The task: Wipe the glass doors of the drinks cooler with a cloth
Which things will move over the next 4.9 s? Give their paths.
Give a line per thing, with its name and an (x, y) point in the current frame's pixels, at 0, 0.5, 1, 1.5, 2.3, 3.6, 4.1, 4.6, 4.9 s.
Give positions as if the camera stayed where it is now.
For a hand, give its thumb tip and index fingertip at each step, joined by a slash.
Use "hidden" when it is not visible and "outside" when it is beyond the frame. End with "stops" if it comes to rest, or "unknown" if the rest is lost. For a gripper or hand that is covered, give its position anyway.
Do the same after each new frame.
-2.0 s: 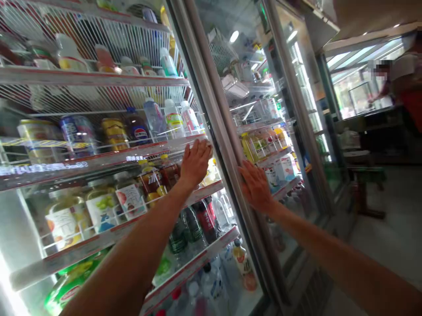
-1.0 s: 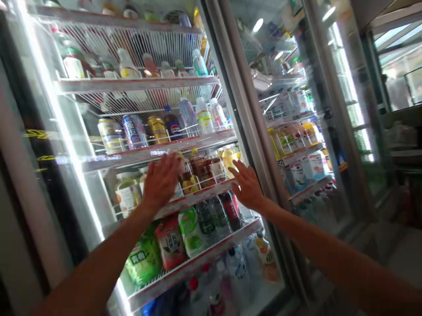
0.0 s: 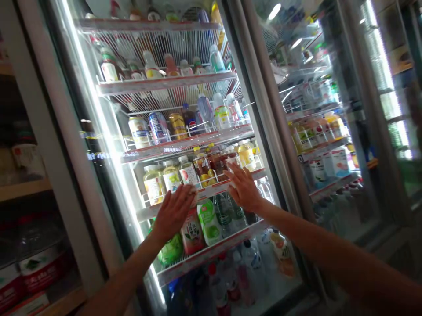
small white cloth: (189, 195) (189, 179) (220, 162) (210, 172) (226, 180) (271, 194) (230, 216) (227, 220) (209, 243)
left hand: (180, 198)/(187, 183) (181, 204)/(174, 185) (179, 201)/(167, 186) (179, 201)/(168, 186) (190, 219)/(186, 205) (201, 244)/(198, 229) (200, 249)/(198, 233) (194, 271)/(192, 252) (187, 277)/(183, 258)
right hand: (229, 184)/(221, 173) (182, 197)/(177, 183) (221, 171)/(219, 157) (221, 177)/(213, 164) (230, 190)/(224, 177) (255, 207)/(258, 192) (237, 226)/(233, 212) (227, 236)/(219, 222) (213, 249)/(201, 238)

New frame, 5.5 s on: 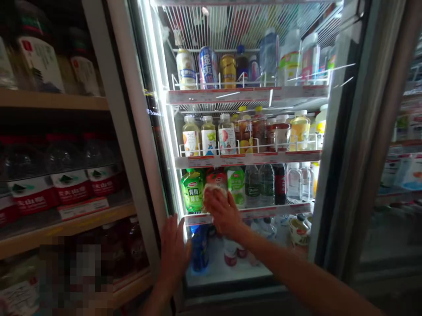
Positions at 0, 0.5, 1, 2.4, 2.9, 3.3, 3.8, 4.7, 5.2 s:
small white cloth: (212, 194) (191, 233) (244, 198) (309, 183) (309, 159) (302, 146) (283, 135) (198, 139) (174, 124)
left hand: (187, 236)/(184, 220) (177, 237)/(170, 221) (215, 232)/(216, 216) (261, 197)/(271, 181) (249, 186)/(255, 168) (232, 185)/(234, 167) (213, 179)/(210, 159) (174, 175)/(164, 155) (160, 162)/(149, 141)
right hand: (213, 221)/(204, 210) (195, 234)/(184, 226) (241, 219)/(232, 207) (304, 195)/(301, 180) (298, 169)/(302, 152) (280, 162)/(283, 145) (266, 156)/(272, 136) (198, 158)/(186, 145) (179, 148)/(165, 136)

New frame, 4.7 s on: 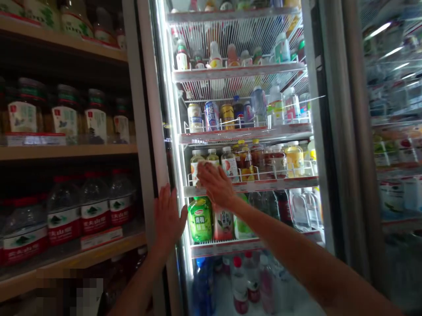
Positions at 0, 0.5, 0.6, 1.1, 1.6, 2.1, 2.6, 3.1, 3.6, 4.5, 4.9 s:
small white cloth: (204, 171) (185, 160) (192, 166) (254, 134) (260, 152) (309, 135) (307, 120) (237, 127) (191, 142) (254, 153) (272, 160)
left hand: (184, 203)/(176, 186) (173, 192)/(165, 175) (176, 189)/(168, 172) (201, 170)/(194, 155) (220, 164)/(216, 149) (222, 164)/(217, 147) (208, 158)/(201, 143) (191, 159)/(183, 145) (170, 158)/(162, 142) (229, 163)/(226, 147) (247, 170)/(247, 154)
right hand: (204, 188)/(195, 176) (189, 179)/(178, 169) (197, 174)/(186, 165) (243, 156)/(238, 143) (266, 159)/(258, 148) (299, 144)/(295, 132) (288, 130)/(287, 117) (237, 138)/(231, 126) (195, 154)/(184, 143) (256, 164)/(249, 152) (279, 168)/(272, 156)

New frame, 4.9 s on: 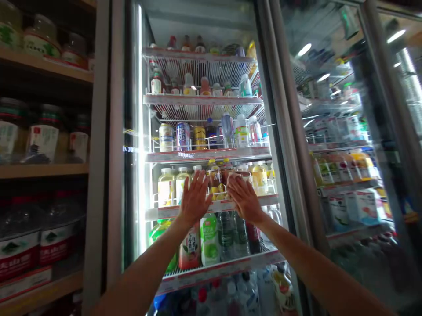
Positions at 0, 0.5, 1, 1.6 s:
small white cloth: (234, 182) (269, 187) (247, 215) (244, 211)
left hand: (210, 192)/(210, 176) (232, 215)/(233, 198) (225, 238)/(226, 221) (200, 253)/(202, 233)
right hand: (240, 189)/(234, 178) (258, 202)/(255, 188) (248, 229)/(243, 214) (231, 235)/(226, 218)

